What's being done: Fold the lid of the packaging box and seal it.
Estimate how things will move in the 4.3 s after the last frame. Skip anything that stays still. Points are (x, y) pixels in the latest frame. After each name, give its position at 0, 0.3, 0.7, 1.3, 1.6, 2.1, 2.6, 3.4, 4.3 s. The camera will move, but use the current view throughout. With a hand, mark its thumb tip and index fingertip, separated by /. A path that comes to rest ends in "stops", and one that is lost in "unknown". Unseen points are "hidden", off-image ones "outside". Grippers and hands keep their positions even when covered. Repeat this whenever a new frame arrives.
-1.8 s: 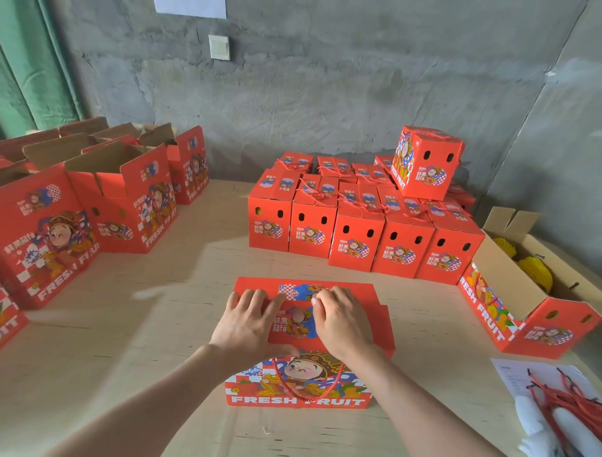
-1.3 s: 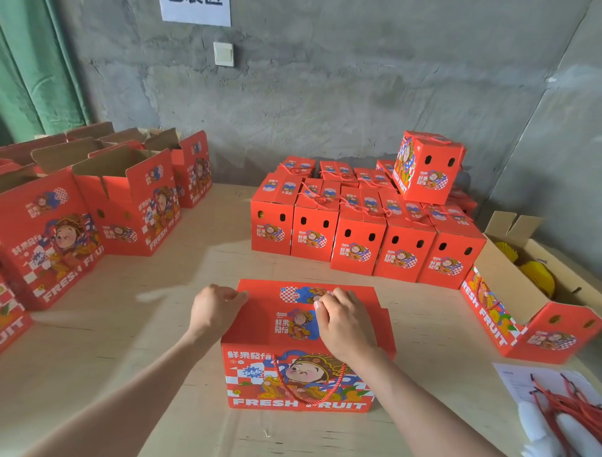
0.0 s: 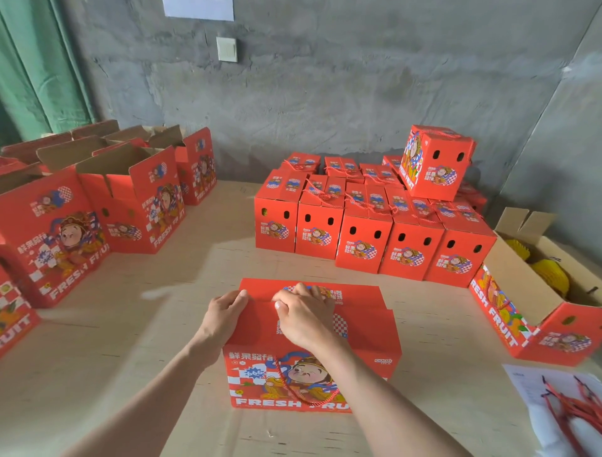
red fruit gift box with rope handle: (309, 349) (309, 348) (309, 349) (306, 348) (307, 350) (307, 350) (308, 350) (308, 350) (287, 351)
left hand: (246, 289)/(252, 308) (245, 288)/(244, 312) (241, 294)/(235, 303) (303, 314)/(275, 314) (302, 316)/(282, 304) (300, 317)/(278, 306) (312, 343)/(277, 307) (329, 374)/(312, 332) (298, 332)/(280, 281)
right hand: (280, 298)/(274, 300) (281, 296)/(276, 304) (288, 298)/(296, 300) (352, 305)/(355, 309) (352, 304)/(357, 312) (357, 304)/(356, 308) (358, 301)/(358, 306) (346, 307)/(349, 280) (327, 360)/(306, 302)

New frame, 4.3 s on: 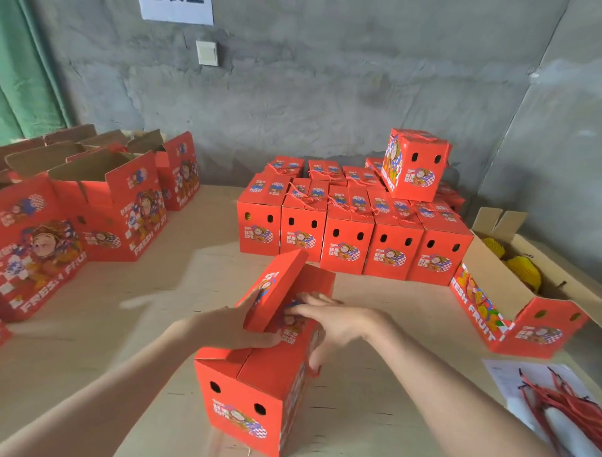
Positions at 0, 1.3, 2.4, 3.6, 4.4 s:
red fruit gift box with rope handle: (268, 356) (305, 343) (298, 340) stops
left hand: (278, 336)/(262, 286) (275, 298)/(280, 276) (294, 294)/(300, 267) (268, 297)/(275, 274) (253, 290)/(247, 272)
right hand: (309, 363)/(288, 305) (333, 300)/(324, 270) (334, 294)/(323, 272) (312, 297)/(299, 275) (315, 295)/(300, 276)

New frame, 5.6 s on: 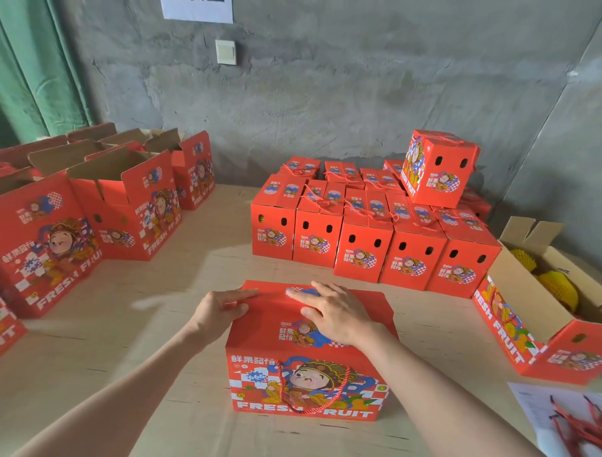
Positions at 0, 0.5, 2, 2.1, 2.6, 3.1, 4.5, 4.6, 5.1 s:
left hand: (244, 306)/(256, 289) (293, 307)/(281, 281) (347, 313)/(354, 285) (347, 314)/(355, 285) (347, 314)/(357, 284) (325, 316)/(338, 288) (291, 309)/(291, 272) (292, 309)/(291, 274) (290, 321)/(283, 274)
right hand: (302, 306)/(288, 287) (303, 305)/(288, 288) (376, 314)/(360, 291) (377, 313)/(361, 291) (380, 312)/(364, 286) (370, 332)/(362, 309) (370, 314)/(359, 283) (346, 325)/(350, 290) (345, 329)/(354, 293)

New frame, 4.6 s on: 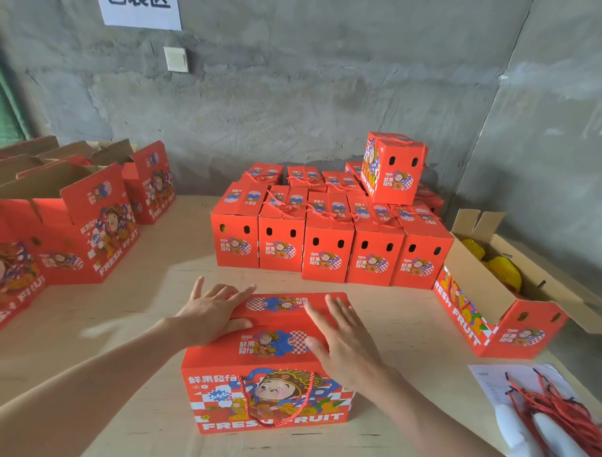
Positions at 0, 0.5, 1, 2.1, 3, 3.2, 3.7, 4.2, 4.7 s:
red fruit gift box with rope handle: (271, 364) (270, 367) (273, 361) (238, 338) (287, 358) (290, 356) (285, 364) stops
left hand: (252, 319)/(252, 282) (251, 331)/(244, 284) (243, 271)/(249, 252) (202, 295)/(206, 296) (206, 285)/(226, 304) (221, 325)/(229, 301) (223, 320)/(218, 346) (253, 393)/(241, 313) (254, 387)/(249, 313)
right hand: (308, 329)/(310, 293) (307, 333)/(315, 296) (260, 321)/(274, 307) (318, 270)/(296, 263) (356, 334)/(352, 323) (365, 299)/(355, 310) (363, 303)/(370, 306) (318, 336)/(339, 327) (308, 390)/(328, 323)

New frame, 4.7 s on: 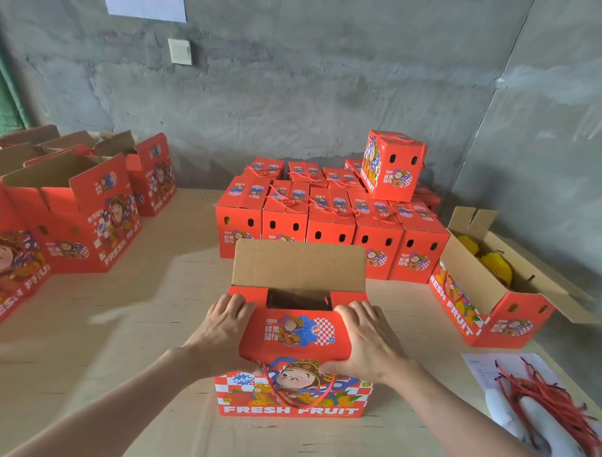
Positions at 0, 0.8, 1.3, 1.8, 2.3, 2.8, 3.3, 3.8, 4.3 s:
left hand: (264, 368)/(258, 299) (273, 342)/(260, 302) (265, 329)/(272, 301) (261, 295)/(233, 250) (243, 300)/(235, 283) (274, 317)/(250, 287) (280, 313)/(285, 285) (280, 306)/(290, 279) (280, 305)/(288, 278)
right hand: (316, 370)/(333, 310) (316, 360)/(333, 305) (328, 328)/(332, 295) (344, 309)/(341, 306) (344, 314)/(367, 292) (329, 310)/(321, 296) (335, 313)/(319, 293) (333, 308)/(319, 286) (335, 305)/(319, 287)

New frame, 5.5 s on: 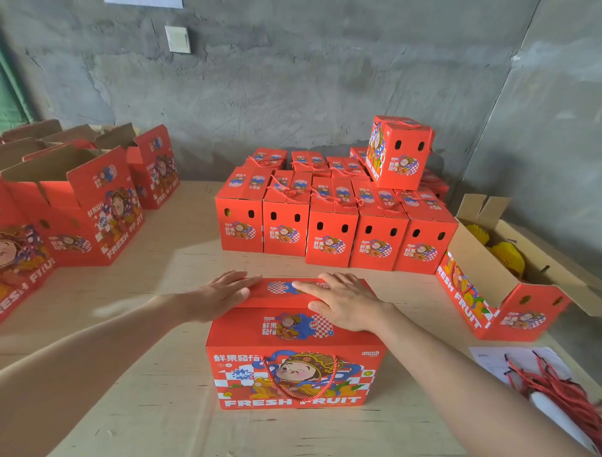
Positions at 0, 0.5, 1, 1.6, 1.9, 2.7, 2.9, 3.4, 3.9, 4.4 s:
left hand: (248, 292)/(258, 272) (236, 282)/(223, 291) (234, 289)/(240, 303) (232, 291)/(219, 301) (233, 293)/(222, 296) (314, 300)/(310, 272) (323, 303)/(316, 273) (328, 297)/(331, 273) (324, 294)/(319, 268) (291, 315)/(305, 292)
right hand: (310, 300)/(294, 279) (309, 298)/(295, 278) (309, 298)/(297, 276) (308, 300)/(295, 278) (309, 300)/(296, 278) (358, 299)/(341, 277) (363, 300)/(345, 280) (354, 311)/(344, 285) (328, 312)/(326, 281) (326, 298)/(320, 281)

